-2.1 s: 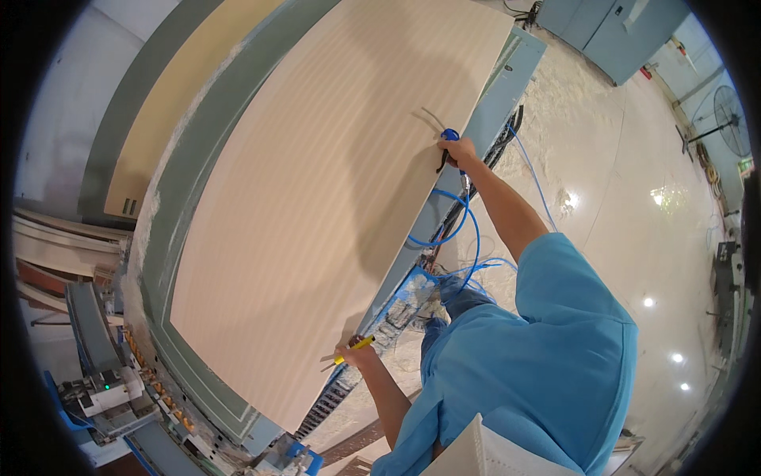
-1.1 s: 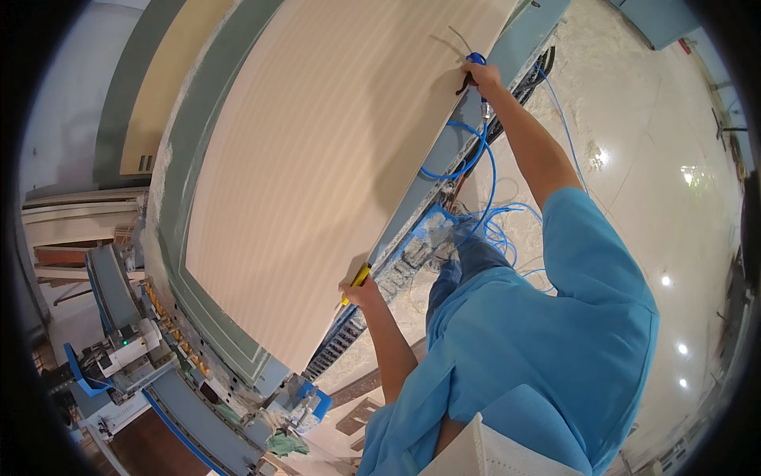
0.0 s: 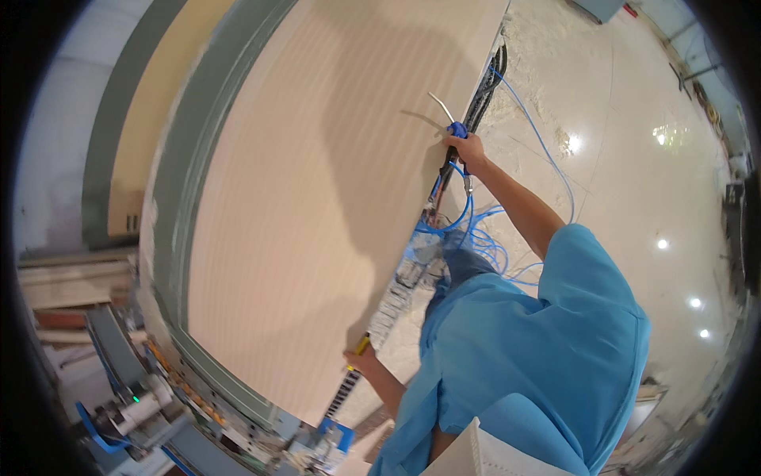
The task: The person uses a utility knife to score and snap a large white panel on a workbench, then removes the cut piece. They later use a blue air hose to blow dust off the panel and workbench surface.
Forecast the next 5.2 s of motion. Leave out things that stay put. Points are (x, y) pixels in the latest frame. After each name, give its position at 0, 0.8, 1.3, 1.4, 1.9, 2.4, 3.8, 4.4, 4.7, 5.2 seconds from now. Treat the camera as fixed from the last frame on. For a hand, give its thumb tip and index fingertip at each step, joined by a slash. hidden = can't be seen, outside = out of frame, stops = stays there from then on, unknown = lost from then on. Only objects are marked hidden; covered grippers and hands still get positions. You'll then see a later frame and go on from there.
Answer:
large cream wood-grain panel: (321, 190) (285, 325) stops
yellow utility knife: (358, 350) (411, 344) (470, 282) (467, 289) (420, 226) (409, 237) (344, 355) (314, 408) (308, 411) (310, 413)
blue air blow gun with hose: (458, 132) (615, 223) hidden hidden hidden hidden hidden hidden hidden hidden
left hand: (341, 346)/(344, 337) (397, 340)/(403, 336) (461, 281)/(472, 260) (457, 290)/(463, 271) (485, 344)/(488, 338) (506, 340)/(510, 331) (523, 367)/(523, 356) (509, 368)/(507, 356) (489, 386)/(486, 376) (502, 373)/(499, 362)
right hand: (448, 137)/(453, 139) (612, 205)/(617, 206) (478, 279)/(484, 288) (474, 290)/(480, 291) (433, 219)/(430, 214) (421, 229)/(422, 224) (341, 356)/(334, 348) (318, 409)/(312, 401) (306, 409)/(304, 409) (308, 411)/(308, 409)

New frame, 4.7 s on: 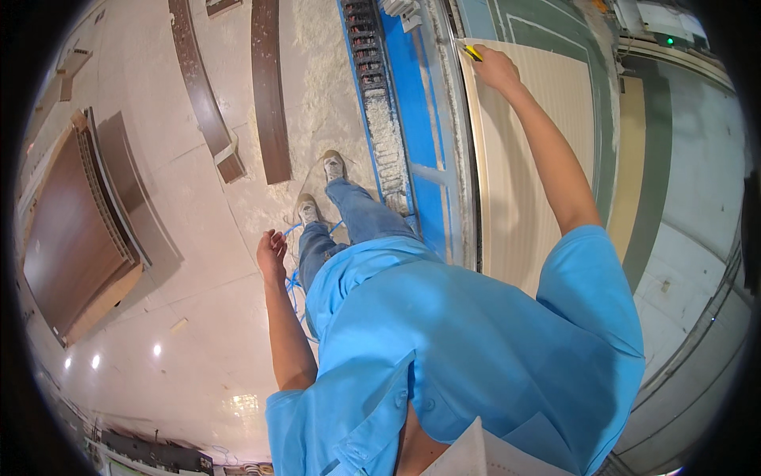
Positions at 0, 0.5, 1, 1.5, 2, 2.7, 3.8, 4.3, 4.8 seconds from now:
yellow utility knife: (472, 52) (470, 53) (476, 90) (476, 126) (483, 208) (482, 169) (486, 226) (483, 269) (487, 247)
left hand: (264, 233)/(273, 230) (264, 249)/(273, 248) (261, 239)/(270, 237) (250, 262)/(259, 259) (251, 264)/(260, 263) (261, 261)/(268, 259) (276, 280)/(283, 279) (294, 302)/(301, 298) (283, 299)/(290, 298)
right hand: (481, 63)/(475, 51) (482, 66)/(474, 57) (487, 107)/(481, 97) (484, 144)/(484, 136) (491, 223)/(488, 212) (490, 185)/(484, 169) (496, 245)/(488, 223) (488, 286)/(488, 278) (493, 268)/(490, 251)

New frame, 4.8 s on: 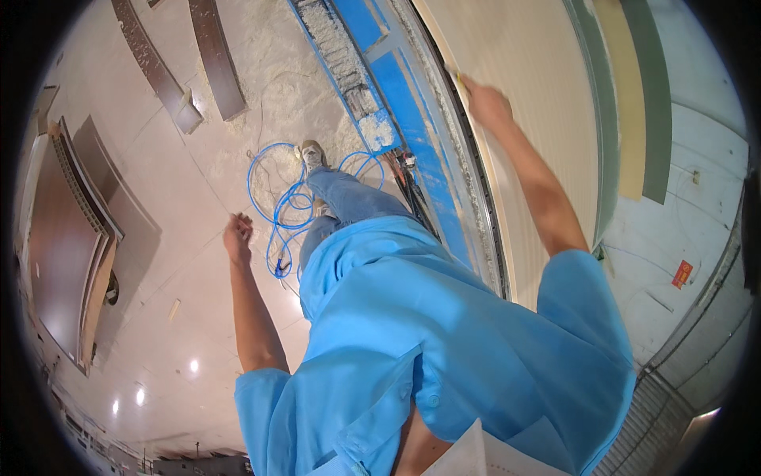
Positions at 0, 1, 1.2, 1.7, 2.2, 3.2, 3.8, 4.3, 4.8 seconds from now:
yellow utility knife: (459, 77) (460, 68) (463, 79) (476, 115) (473, 102) (476, 107) (496, 185) (484, 146) (500, 205)
left hand: (231, 214)/(242, 214) (256, 255)/(267, 249) (254, 256)/(266, 248) (286, 291)/(296, 285) (268, 278)/(278, 272) (279, 282)/(288, 276) (298, 289)/(307, 286) (290, 283)/(299, 276) (320, 310)/(327, 305)
right hand: (478, 103)/(466, 84) (478, 82)/(462, 68) (482, 95)/(466, 80) (490, 127)/(479, 115) (485, 117)/(474, 100) (491, 122)/(481, 108) (506, 192)/(496, 176) (494, 158)/(487, 146) (507, 218)/(502, 203)

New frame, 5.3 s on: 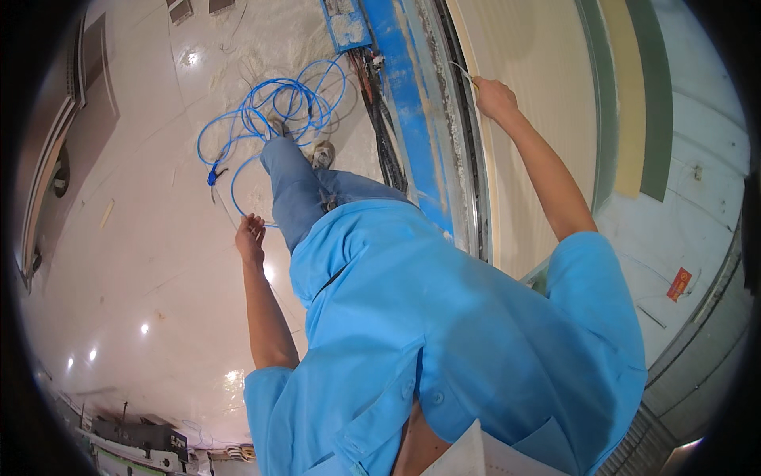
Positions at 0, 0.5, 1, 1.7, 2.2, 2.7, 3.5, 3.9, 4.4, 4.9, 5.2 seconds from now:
large cream wood-grain panel: (541, 83) (541, 83) (541, 83) (541, 83) (525, 203) (525, 202) (476, 263) stops
yellow utility knife: (472, 81) (495, 195) (491, 138) (515, 196) (524, 268) (514, 276) (481, 120) (483, 126) (484, 129) (487, 159) (484, 157)
left hand: (242, 216)/(254, 216) (255, 255)/(267, 253) (235, 253)/(246, 250) (282, 274)/(291, 273) (274, 278)/(279, 278) (265, 262)/(272, 262) (266, 306)/(274, 304) (272, 287)/(281, 283) (269, 297)/(277, 295) (272, 293)/(281, 290) (266, 290)/(275, 286)
right hand: (487, 97)/(476, 83) (501, 199)/(494, 184) (502, 152)/(492, 134) (512, 211)/(518, 201) (514, 264)/(515, 265) (506, 273)/(512, 274) (490, 133)/(480, 118) (490, 139)/(482, 125) (492, 138)/(483, 127) (491, 170)/(485, 154) (491, 166)/(485, 150)

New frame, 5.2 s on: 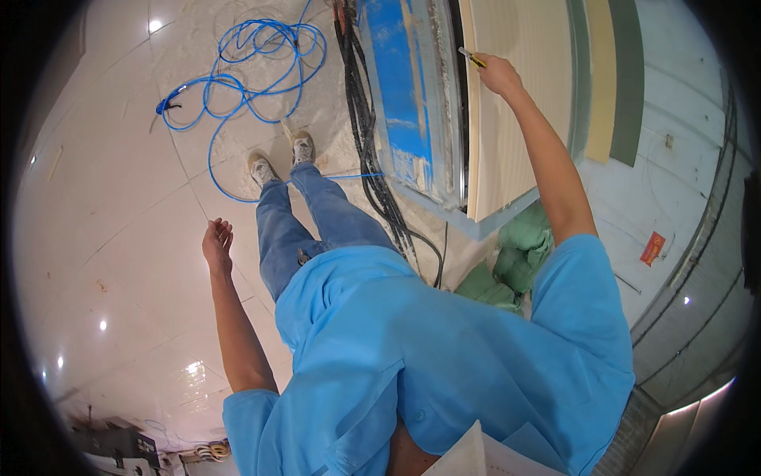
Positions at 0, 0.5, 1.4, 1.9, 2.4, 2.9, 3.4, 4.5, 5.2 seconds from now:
large cream wood-grain panel: (523, 59) (523, 59) (523, 59) (523, 59) (523, 59) (523, 59) (550, 134) (490, 117) (485, 134)
yellow utility knife: (474, 59) (478, 60) (474, 168) (476, 246) (395, 261) (422, 254) (420, 254) (349, 209) (356, 195)
left hand: (210, 222)/(221, 220) (213, 225)/(225, 223) (208, 220)/(220, 219) (203, 211)/(213, 213) (322, 146)/(314, 149) (437, 151)/(413, 150) (461, 155)/(450, 155) (424, 164)/(398, 166) (428, 179)/(405, 186)
right hand: (483, 67)/(475, 54) (488, 67)/(477, 59) (484, 180)/(475, 165) (475, 254)/(471, 245) (390, 267)/(390, 269) (418, 257)/(411, 260) (420, 255)/(414, 255) (356, 210)/(341, 203) (360, 196)/(348, 190)

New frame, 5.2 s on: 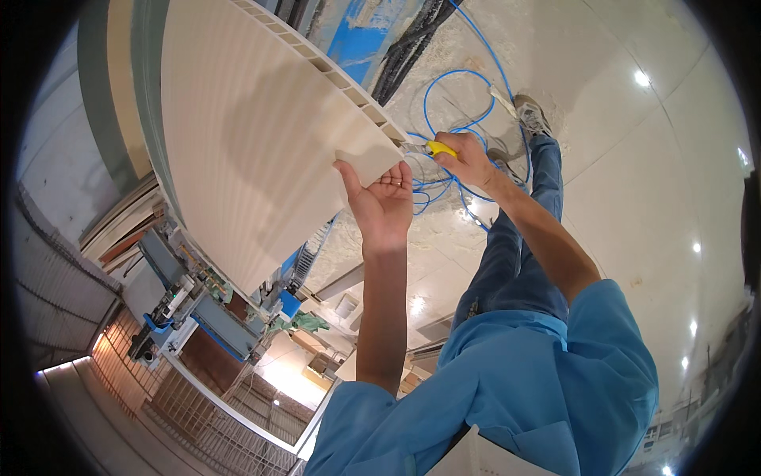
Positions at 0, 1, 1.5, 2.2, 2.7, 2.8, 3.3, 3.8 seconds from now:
large cream wood-grain panel: (256, 137) (255, 124) (253, 122) (254, 123) (252, 122) (252, 123) (253, 128) (252, 122)
yellow utility knife: (439, 148) (432, 144) (412, 124) (412, 121) (378, 88) (378, 86) (405, 114) (400, 111)
right hand: (432, 159)/(442, 154) (422, 156)/(430, 152) (407, 135)/(414, 135) (403, 134)/(414, 129) (372, 98)/(380, 99) (370, 95)/(377, 96) (402, 123)/(412, 124) (394, 120)/(404, 121)

